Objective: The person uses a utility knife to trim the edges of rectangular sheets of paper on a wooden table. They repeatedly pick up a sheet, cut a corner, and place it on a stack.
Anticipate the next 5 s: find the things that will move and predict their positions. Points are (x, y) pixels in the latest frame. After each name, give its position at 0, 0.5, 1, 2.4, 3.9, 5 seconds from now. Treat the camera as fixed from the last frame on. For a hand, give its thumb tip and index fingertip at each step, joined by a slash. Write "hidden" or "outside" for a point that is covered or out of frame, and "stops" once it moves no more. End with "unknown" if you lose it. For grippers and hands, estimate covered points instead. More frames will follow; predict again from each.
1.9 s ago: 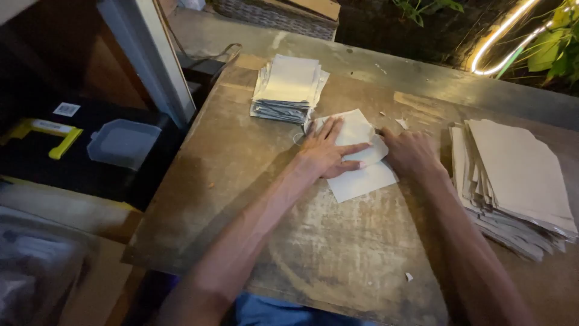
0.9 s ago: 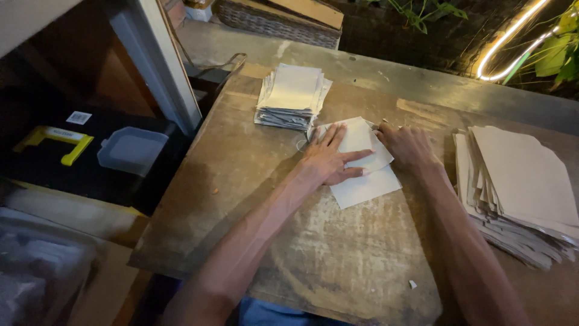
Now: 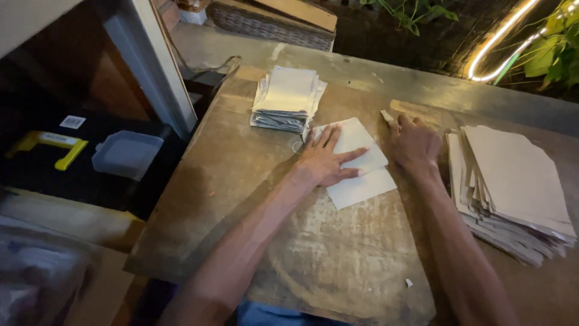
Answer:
black-handled knife: (391, 122) (407, 134) stops
silvery paper sheet: (358, 147) (361, 143) (378, 132) (382, 134) (295, 91) (297, 93)
silvery paper sheet: (361, 187) (361, 187) (361, 187) (361, 187) (350, 164) (341, 170)
left hand: (365, 171)/(365, 148) (365, 174)/(351, 129) (356, 118)/(325, 106) (365, 151)/(374, 141) (271, 104)/(272, 100) (304, 141)/(299, 142)
right hand: (392, 125)/(398, 124) (370, 153)/(378, 143) (402, 130)/(407, 127) (416, 126)/(402, 136) (362, 166)/(379, 161) (349, 174)/(355, 148)

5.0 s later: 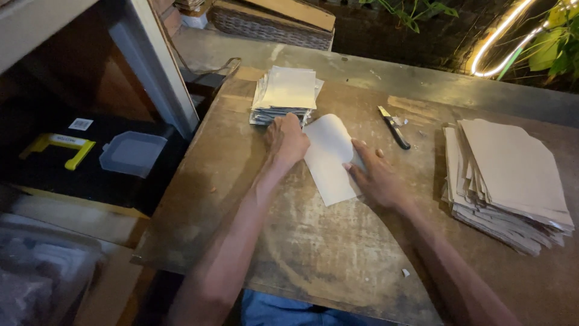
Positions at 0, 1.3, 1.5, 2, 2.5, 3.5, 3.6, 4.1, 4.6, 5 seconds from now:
silvery paper sheet: (332, 160) (366, 153) (360, 130) (370, 131) (380, 141) (371, 152) (371, 152) (369, 158) (370, 155) (379, 147)
left hand: (301, 137)/(296, 139) (348, 155)/(352, 135) (347, 140)/(342, 113) (371, 151)/(358, 105) (392, 171)/(370, 104) (349, 124)/(350, 128) (349, 125)/(350, 129) (346, 124)/(348, 135) (356, 123)/(358, 128) (361, 129)/(355, 144)
right hand: (345, 168)/(351, 143) (403, 124)/(391, 122) (397, 129)/(386, 129) (396, 126)/(396, 124) (400, 126)/(399, 129) (394, 124)/(386, 127) (402, 122)/(383, 134) (407, 129)/(393, 147) (415, 137)/(404, 153) (419, 133)/(408, 147)

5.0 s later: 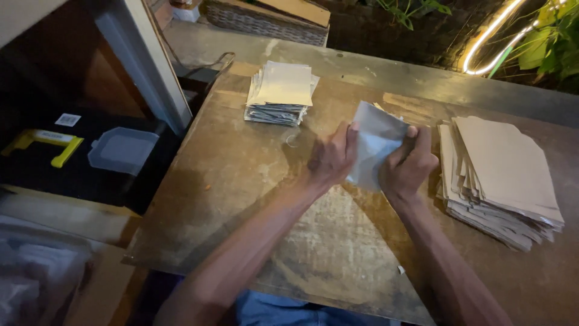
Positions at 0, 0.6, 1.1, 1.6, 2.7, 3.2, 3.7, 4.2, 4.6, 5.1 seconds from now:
black-handled knife: (384, 114) (384, 114) (384, 114) (384, 114) (402, 137) (398, 163) (385, 162) (377, 156) stops
silvery paper sheet: (376, 145) (385, 141) (373, 125) (357, 186) (351, 137) (348, 136) (350, 137) stops
left hand: (359, 126)/(352, 141) (364, 129)/(354, 144) (339, 122)/(343, 125) (349, 160)/(352, 161) (358, 156)/(349, 133) (359, 151)/(350, 131) (358, 148)/(349, 135) (359, 159)/(344, 128) stops
right hand: (416, 131)/(405, 144) (436, 128)/(422, 140) (415, 124)/(416, 119) (371, 163)/(370, 165) (411, 170)/(418, 151) (422, 177)/(427, 185) (393, 178)/(396, 176) (376, 170)/(388, 170) (382, 174)/(388, 174) (375, 164)/(387, 167)

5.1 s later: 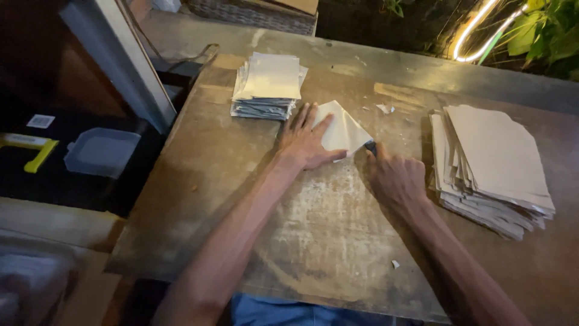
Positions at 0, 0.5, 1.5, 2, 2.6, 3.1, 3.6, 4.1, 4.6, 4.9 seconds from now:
black-handled knife: (371, 147) (375, 145) (371, 142) (374, 141) (376, 140) (375, 137) (371, 134) hidden hidden hidden
right hand: (367, 155)/(379, 158) (370, 156)/(382, 160) (371, 156)/(378, 158) (370, 154)/(376, 155) (369, 149)/(380, 149) (374, 146)/(384, 144) (365, 143)/(373, 141) (372, 147)/(373, 139) stops

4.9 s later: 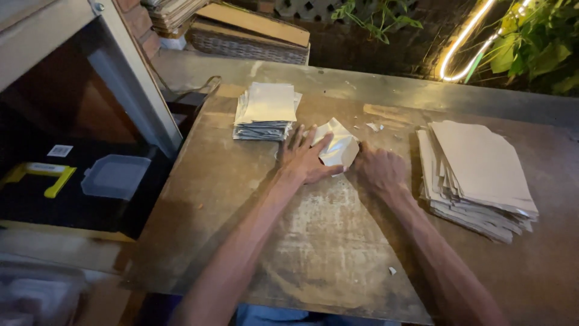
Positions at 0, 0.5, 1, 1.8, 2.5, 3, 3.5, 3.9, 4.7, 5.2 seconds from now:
black-handled knife: hidden hidden hidden hidden hidden hidden (358, 171) (360, 169) (377, 159) (379, 156)
silvery paper sheet: (337, 145) (337, 147) (337, 146) (338, 146) (337, 147) (343, 176) (344, 180) (346, 179) (347, 181) (344, 192)
left hand: (348, 169)/(331, 136) (347, 172)/(329, 137) (348, 171)/(330, 137) (348, 172)/(332, 135) (348, 173)/(334, 136) (351, 196)/(343, 164) (354, 200)/(344, 156) (351, 199)/(342, 156) (352, 200)/(342, 151) (339, 169)/(341, 155)
right hand: (362, 161)/(364, 156) (364, 159)/(363, 150) (359, 159)/(357, 143) (363, 156)/(359, 147) (359, 154)/(357, 147) (366, 176)/(364, 173) (356, 179)/(362, 179) (363, 180)/(363, 175) (370, 166)/(382, 167) (374, 163)/(388, 164)

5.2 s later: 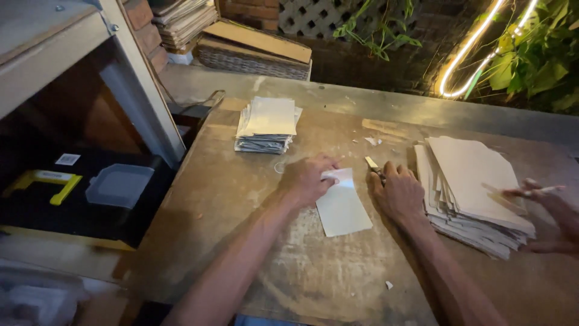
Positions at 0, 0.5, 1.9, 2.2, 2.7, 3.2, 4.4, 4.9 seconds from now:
black-handled knife: (376, 169) (394, 194) (394, 194) (394, 194) (394, 194) (394, 194) (394, 194) hidden
silvery paper sheet: (342, 205) (346, 194) (329, 203) (331, 199) (328, 205) (336, 193) (340, 178) (355, 173)
silvery paper piece: hidden (375, 203) (377, 165) (378, 161) (390, 162) (396, 155) (346, 173) (356, 168)
left hand: (338, 181)/(339, 168) (336, 167)/(334, 159) (329, 165)/(329, 166) (330, 162)/(327, 163) (333, 171)/(332, 170) (326, 159)/(326, 157) (326, 151)/(330, 139) (330, 165)/(325, 154)
right hand: (371, 176)/(386, 177) (361, 167)/(347, 176) (393, 186)/(382, 176) (394, 178)/(389, 164) (398, 174)/(407, 154) (399, 163)/(433, 140) (357, 189)/(366, 184) (380, 184)/(391, 165)

